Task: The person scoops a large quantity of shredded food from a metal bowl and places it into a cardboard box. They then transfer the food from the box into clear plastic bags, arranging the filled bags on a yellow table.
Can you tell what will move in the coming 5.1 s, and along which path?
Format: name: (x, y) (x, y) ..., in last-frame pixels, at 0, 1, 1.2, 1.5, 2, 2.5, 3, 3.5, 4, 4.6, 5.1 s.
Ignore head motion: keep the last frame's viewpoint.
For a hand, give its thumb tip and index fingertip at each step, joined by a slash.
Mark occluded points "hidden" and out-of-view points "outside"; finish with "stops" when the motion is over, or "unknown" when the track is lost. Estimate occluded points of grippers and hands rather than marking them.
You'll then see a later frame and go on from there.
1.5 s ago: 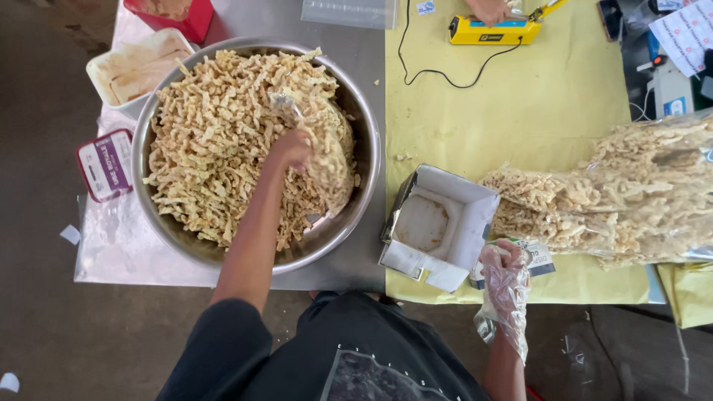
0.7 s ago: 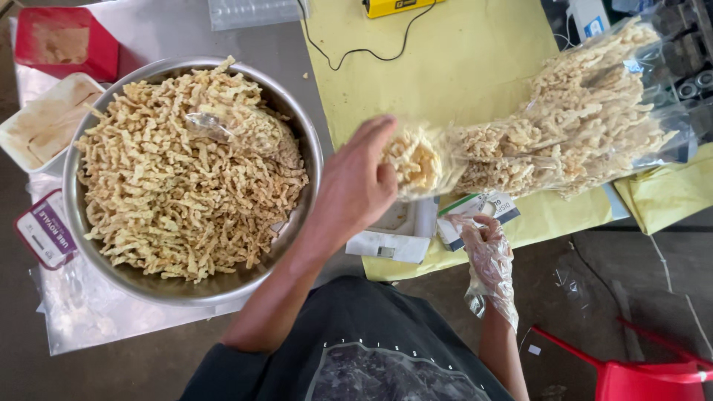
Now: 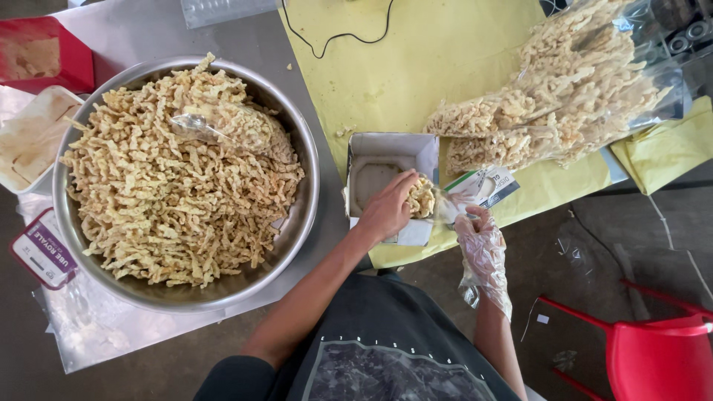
clear plastic bag of shredded snacks: (420, 197) (391, 198) (391, 198) (391, 198) (391, 198) (391, 198) (391, 198) (391, 198) (392, 187) (413, 192) (486, 53)
left hand: (404, 203)/(415, 174) (309, 216)/(309, 204) (297, 223)/(299, 213) (280, 233)/(283, 224) (218, 274)/(220, 265) (185, 366)/(185, 358) (208, 311)/(211, 304) (278, 240)/(281, 232) (351, 195)/(359, 187) (400, 185)/(420, 171) (511, 1)/outside
right hand: (459, 220)/(466, 210) (425, 220)/(433, 213) (417, 218)/(423, 211) (404, 214)/(409, 207) (278, 202)/(280, 198) (239, 166)/(260, 161) (282, 158)/(282, 156) (412, 192)/(428, 176) (466, 206)/(472, 203) (490, 226)/(493, 223) (520, 231)/(519, 228)

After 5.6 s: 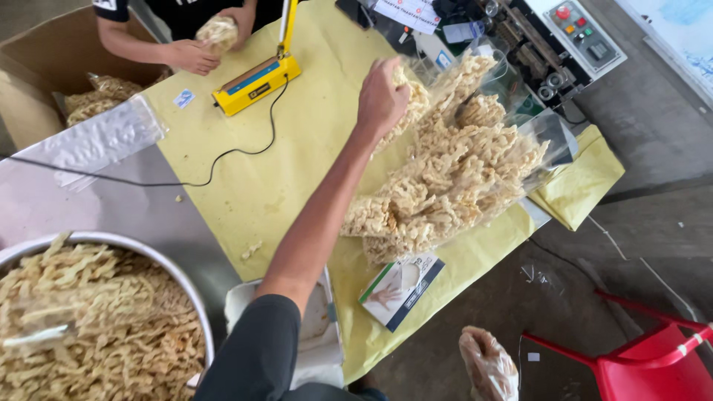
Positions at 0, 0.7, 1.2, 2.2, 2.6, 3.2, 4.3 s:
clear plastic bag of shredded snacks: (408, 102) (437, 129) hidden hidden hidden hidden hidden
clear plastic bag of shredded snacks: (78, 323) (78, 323) (78, 323) (130, 283) (138, 378) (322, 304) (322, 304)
left hand: (401, 88)/(397, 64) (427, 115)/(428, 103) (336, 150)/(328, 130) (111, 299)/(107, 268) (64, 367)/(74, 303) (307, 322)/(314, 295) outside/(165, 385)
right hand: (465, 339)/(470, 332) (447, 328)/(451, 325) (448, 327)/(453, 320) (370, 374)/(381, 361) (373, 383)/(380, 371) (362, 384)/(369, 369) (307, 388)/(315, 372)

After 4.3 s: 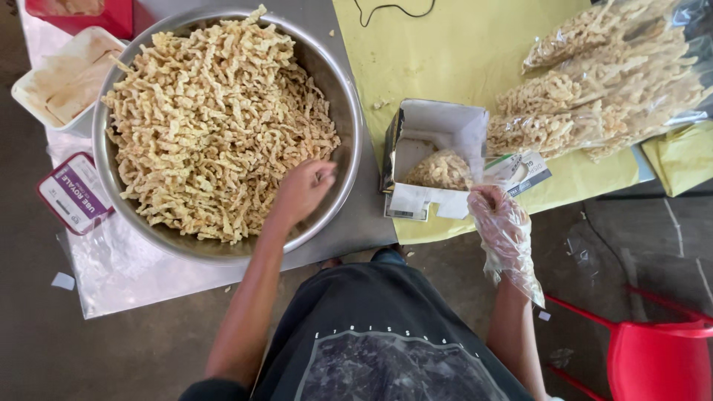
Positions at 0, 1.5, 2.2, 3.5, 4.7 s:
left hand: (331, 182)/(334, 170) outside (106, 297)/(118, 228) (252, 227)/(253, 220) (239, 282)/(241, 277)
right hand: (474, 200)/(475, 194) (276, 231)/(274, 222) (324, 148)/(313, 147) (335, 178)/(338, 166) (301, 208)/(309, 206)

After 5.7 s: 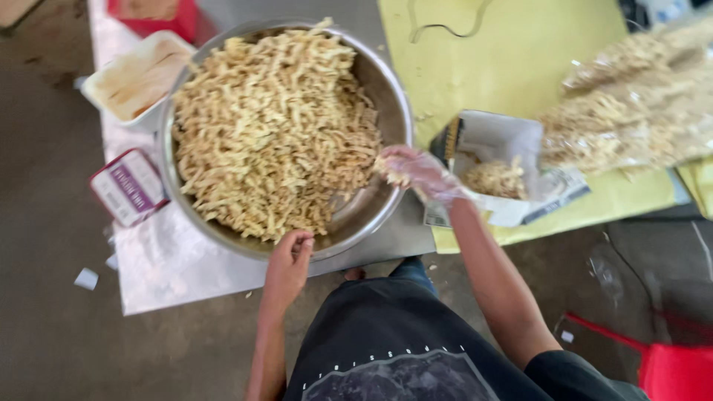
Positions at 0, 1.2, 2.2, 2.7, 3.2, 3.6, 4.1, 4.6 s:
clear plastic bag of shredded snacks: (496, 179) (496, 179) (531, 167) (517, 174) (640, 123) (703, 10) (633, 77) (680, 51)
left hand: (310, 242)/(311, 239) (343, 241)/(343, 237) (533, 175)/(536, 166) (526, 174)/(526, 163) (677, 67)/(688, 40) outside (621, 69)/(637, 46) (622, 47)/(615, 34)
right hand: (394, 165)/(388, 158) (587, 154)/(586, 155) (576, 168)/(593, 149) (573, 174)/(572, 165) (643, 177)/(641, 173) (629, 205)/(623, 204) (596, 227)/(592, 227) (600, 199)/(596, 196)

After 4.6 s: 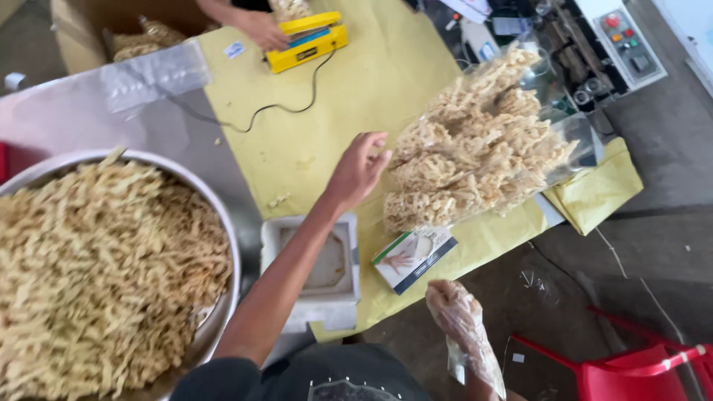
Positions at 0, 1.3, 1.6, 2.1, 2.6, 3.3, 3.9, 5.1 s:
left hand: (387, 156)/(383, 140) outside outside outside outside outside outside (73, 376)/(49, 329)
right hand: (429, 295)/(432, 286) outside (165, 399)/(182, 382) outside (49, 373)/(59, 335) (205, 300)/(226, 281) (192, 288)/(181, 287) (6, 360)/(26, 321)

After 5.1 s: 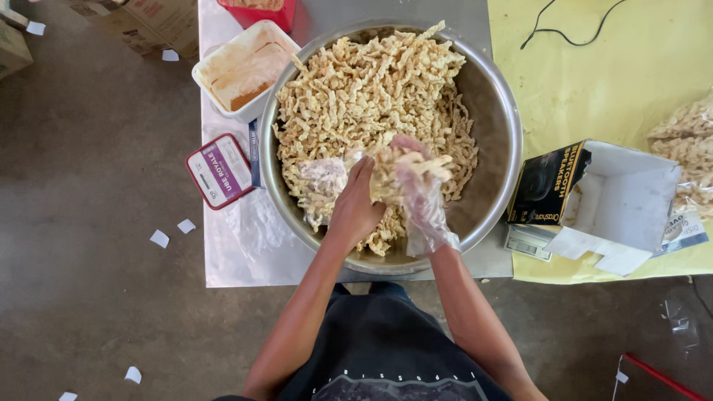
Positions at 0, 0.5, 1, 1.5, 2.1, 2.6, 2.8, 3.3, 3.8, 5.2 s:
clear plastic bag: (340, 184) (365, 193) (331, 192) (354, 196) (359, 188) (330, 197) (329, 202) (325, 204) (350, 194) (333, 204)
handful of shredded snacks: hidden hidden hidden hidden hidden hidden hidden (379, 171) (420, 146) hidden
left hand: (379, 208)/(366, 159) (350, 212)/(338, 167) (324, 222)/(309, 171) (351, 221)/(335, 165) (362, 215)/(335, 161) (328, 229)/(305, 171) (329, 234)/(306, 174) (325, 237)/(304, 177) (357, 220)/(335, 160) (322, 228)/(302, 172)
right hand: (404, 166)/(394, 140) (472, 134)/(465, 136) (414, 172)/(398, 173) (447, 138)/(424, 128) (377, 188)/(365, 161) (434, 195)/(431, 206) (415, 186)/(401, 189) (409, 169)/(390, 162) (434, 141)/(410, 122) (402, 183)/(379, 182)

